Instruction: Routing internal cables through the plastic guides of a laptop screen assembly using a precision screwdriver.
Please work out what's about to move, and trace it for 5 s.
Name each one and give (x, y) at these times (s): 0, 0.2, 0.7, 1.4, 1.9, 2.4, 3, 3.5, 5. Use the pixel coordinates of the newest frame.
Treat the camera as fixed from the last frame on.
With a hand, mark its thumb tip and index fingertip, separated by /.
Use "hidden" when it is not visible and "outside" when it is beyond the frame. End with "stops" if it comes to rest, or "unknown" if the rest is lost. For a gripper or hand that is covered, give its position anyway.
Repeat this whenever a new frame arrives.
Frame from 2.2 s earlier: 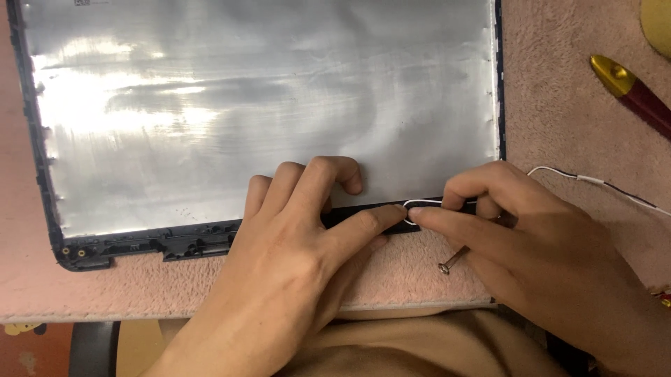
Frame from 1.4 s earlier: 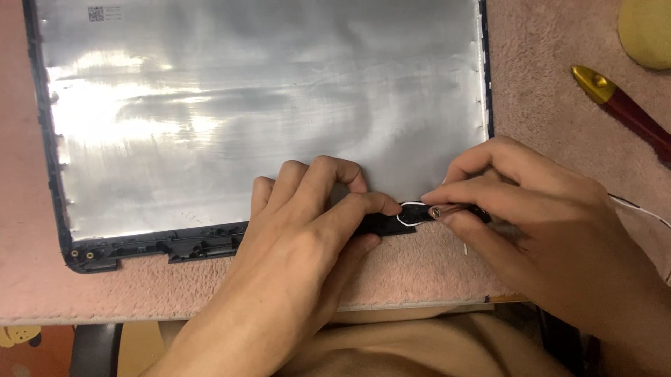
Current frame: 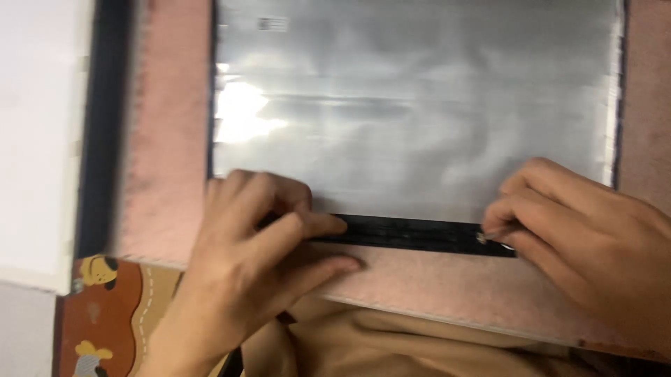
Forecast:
thin white and black antenna cable: (507, 247) (544, 241) (654, 223) (515, 221) (514, 225) (516, 227) (510, 219) (506, 221) (497, 232)
slim metal precision screwdriver: (503, 231) (494, 231) (505, 232) (583, 226) (538, 231) (562, 244) (577, 234) (554, 235) (556, 239)
left hand: (356, 265)/(335, 221) (306, 239)/(291, 235) (296, 233)/(286, 242) (504, 223)/(501, 220) (510, 228)/(514, 226) (505, 232)/(502, 231) (484, 221)/(497, 222) (476, 225)/(499, 189) (489, 233)/(498, 142)
right hand: (507, 226)/(502, 233) (501, 222)/(486, 226) (506, 236)/(499, 244) (580, 229)/(540, 212) (537, 233)/(517, 225) (555, 237)/(543, 243) (564, 226)/(545, 232) (541, 222)/(518, 216) (535, 234)/(510, 223)

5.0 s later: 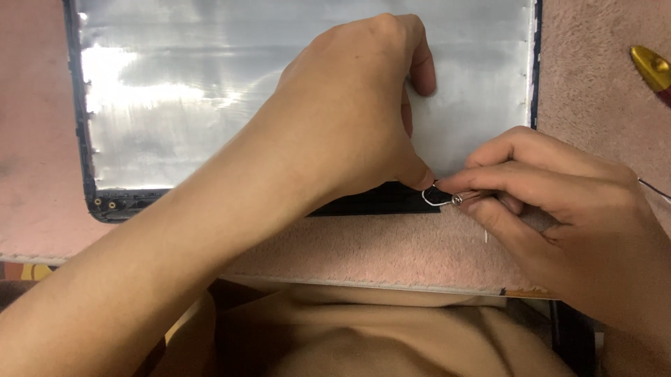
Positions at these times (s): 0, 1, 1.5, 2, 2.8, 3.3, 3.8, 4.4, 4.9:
thin white and black antenna cable: (425, 194) (438, 190) (442, 186) (444, 188) (433, 194) (434, 189) (442, 194) (453, 196) (459, 193)
slim metal precision screwdriver: (482, 195) (528, 185) (505, 190) (496, 183) (476, 181) (477, 178) (471, 187) (530, 184) (597, 203)
left hand: (418, 195)/(420, 94) (428, 190)/(423, 92) (438, 182)/(429, 91) (429, 190)/(433, 91) (425, 172)/(431, 187) (418, 214)/(434, 180) (416, 211)/(443, 164) (430, 222)/(454, 185) (431, 198)/(434, 197)
right hand: (462, 191)/(436, 181) (500, 180)/(493, 168) (489, 194)/(473, 181) (478, 192)/(468, 192) (466, 190)/(457, 197) (474, 180)/(473, 185) (467, 185)/(460, 186) (498, 191)/(483, 169) (551, 202)/(527, 177)

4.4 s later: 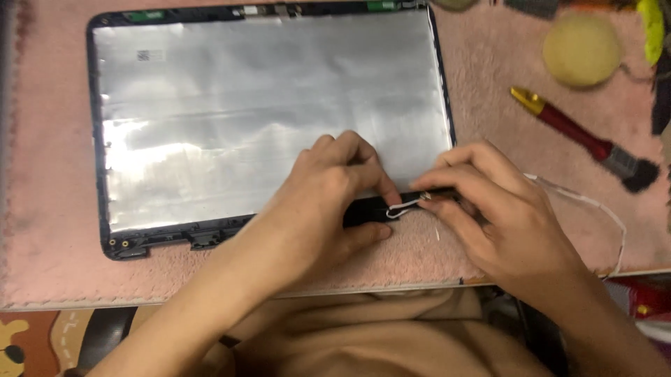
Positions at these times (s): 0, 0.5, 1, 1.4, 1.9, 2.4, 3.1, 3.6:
thin white and black antenna cable: (397, 209) (401, 207) (390, 207) (392, 232) (389, 224) (387, 209) (386, 199) (383, 201)
slim metal precision screwdriver: (447, 194) (495, 202) (522, 206) (534, 313) (474, 281) (431, 256) (430, 263) (436, 264)
left hand: (385, 234)/(397, 201) (380, 213)/(382, 211) (376, 229)/(361, 203) (371, 222)/(358, 206) (379, 208)/(375, 210) (385, 192)/(367, 197) (385, 188)/(392, 185) (380, 188)/(381, 194)
right hand: (427, 202)/(414, 187) (466, 206)/(448, 190) (478, 206)/(482, 195) (482, 318)/(492, 322) (414, 285)/(405, 254) (407, 243)/(410, 232) (404, 222)/(398, 203) (401, 224)/(403, 204)

